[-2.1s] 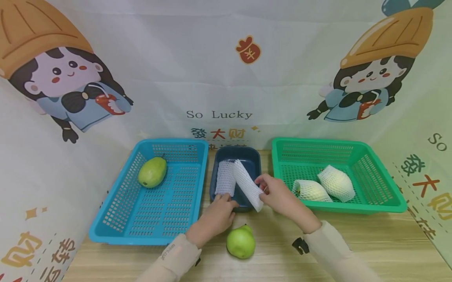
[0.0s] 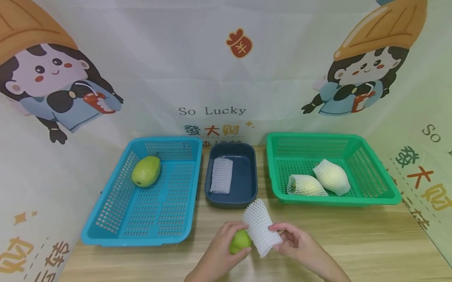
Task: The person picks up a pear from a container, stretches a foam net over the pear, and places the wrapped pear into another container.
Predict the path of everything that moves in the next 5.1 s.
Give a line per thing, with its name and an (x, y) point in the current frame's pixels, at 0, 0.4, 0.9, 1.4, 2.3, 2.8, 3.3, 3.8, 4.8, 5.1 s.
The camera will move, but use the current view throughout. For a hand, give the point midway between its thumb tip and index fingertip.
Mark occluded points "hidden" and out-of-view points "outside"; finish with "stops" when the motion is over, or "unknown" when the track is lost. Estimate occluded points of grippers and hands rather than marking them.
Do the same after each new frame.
green pear: (240, 241) (239, 239) (240, 239) (243, 242) (251, 250) (247, 245) stops
white foam net sleeve: (261, 227) (264, 228) (277, 227) (270, 230) (268, 217) (266, 214) (274, 218) (262, 216) (263, 226) (262, 225)
left hand: (242, 230) (236, 228) (237, 229) (239, 235) (245, 240) (243, 237) (242, 237) (241, 233) (240, 238) (238, 236)
right hand: (263, 231) (269, 225) (278, 224) (273, 222) (260, 220) (257, 225) (257, 234) (256, 231) (259, 246) (260, 248)

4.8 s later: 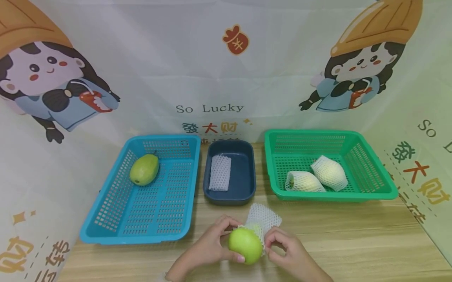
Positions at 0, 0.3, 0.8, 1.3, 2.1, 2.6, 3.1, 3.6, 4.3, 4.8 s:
green pear: (246, 244) (247, 242) (247, 238) (249, 235) (254, 233) (257, 225) (257, 220) (250, 223) (249, 226) (243, 221)
white foam net sleeve: (261, 222) (260, 221) (255, 222) (253, 219) (255, 217) (258, 218) (258, 220) (252, 223) (250, 228) (243, 223)
left hand: (238, 234) (237, 233) (235, 231) (234, 229) (240, 227) (240, 227) (237, 224) (237, 214) (245, 218) (239, 212)
right hand: (258, 242) (259, 244) (256, 246) (253, 233) (250, 231) (255, 232) (259, 234) (254, 233) (253, 239) (245, 241)

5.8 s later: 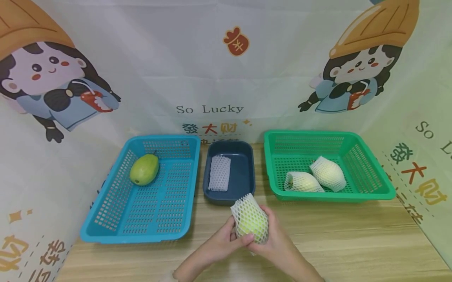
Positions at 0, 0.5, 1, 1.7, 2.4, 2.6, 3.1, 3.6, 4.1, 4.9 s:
green pear: (251, 222) (258, 213) (284, 183) (309, 152) (307, 154) (304, 156) (297, 157) (293, 159) stops
white foam net sleeve: (250, 220) (257, 211) (282, 182) (307, 151) (305, 153) (302, 156) (295, 157) (291, 159) (292, 162) (293, 162)
left hand: (243, 216) (238, 214) (232, 215) (229, 212) (224, 205) stops
right hand: (245, 217) (252, 207) (275, 179) (297, 151) (295, 150) (293, 152) (286, 151) (285, 152) (285, 155) (277, 153)

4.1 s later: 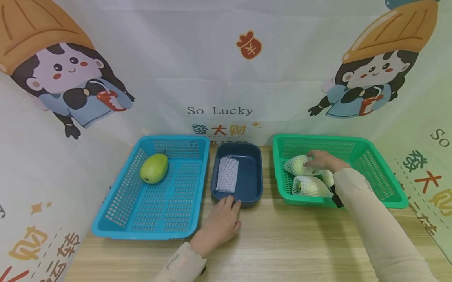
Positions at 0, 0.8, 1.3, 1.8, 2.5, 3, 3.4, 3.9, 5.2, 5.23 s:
left hand: (234, 206) (234, 206) (233, 207) (234, 206) (208, 179) (175, 156) (164, 152) (162, 159) stops
right hand: (294, 159) (286, 156) (274, 169) (284, 194) stops

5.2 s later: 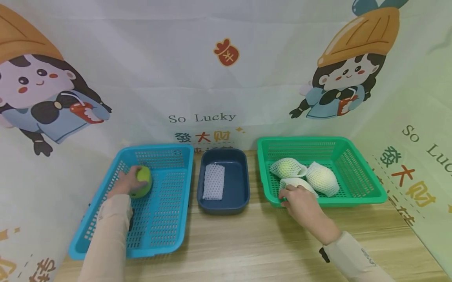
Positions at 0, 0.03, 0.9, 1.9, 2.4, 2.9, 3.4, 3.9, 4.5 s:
green pear: (140, 182) (140, 181) (144, 189) (194, 184) (237, 235) (248, 256) (247, 256) (246, 251) (241, 244)
left hand: (145, 172) (145, 172) (150, 178) (195, 181) (236, 228) (245, 249) (244, 249) (244, 246) (241, 240)

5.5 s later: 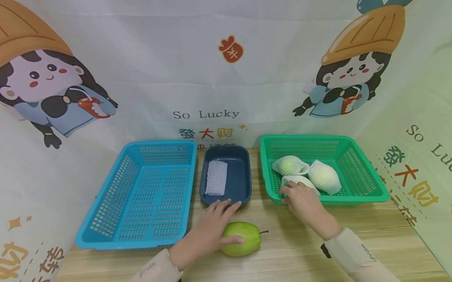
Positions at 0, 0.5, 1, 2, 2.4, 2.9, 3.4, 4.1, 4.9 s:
left hand: (236, 214) (224, 202) (222, 204) stops
right hand: (272, 194) (272, 194) (273, 195) (241, 185) (227, 183) (220, 181) (214, 181) (215, 186) (223, 180)

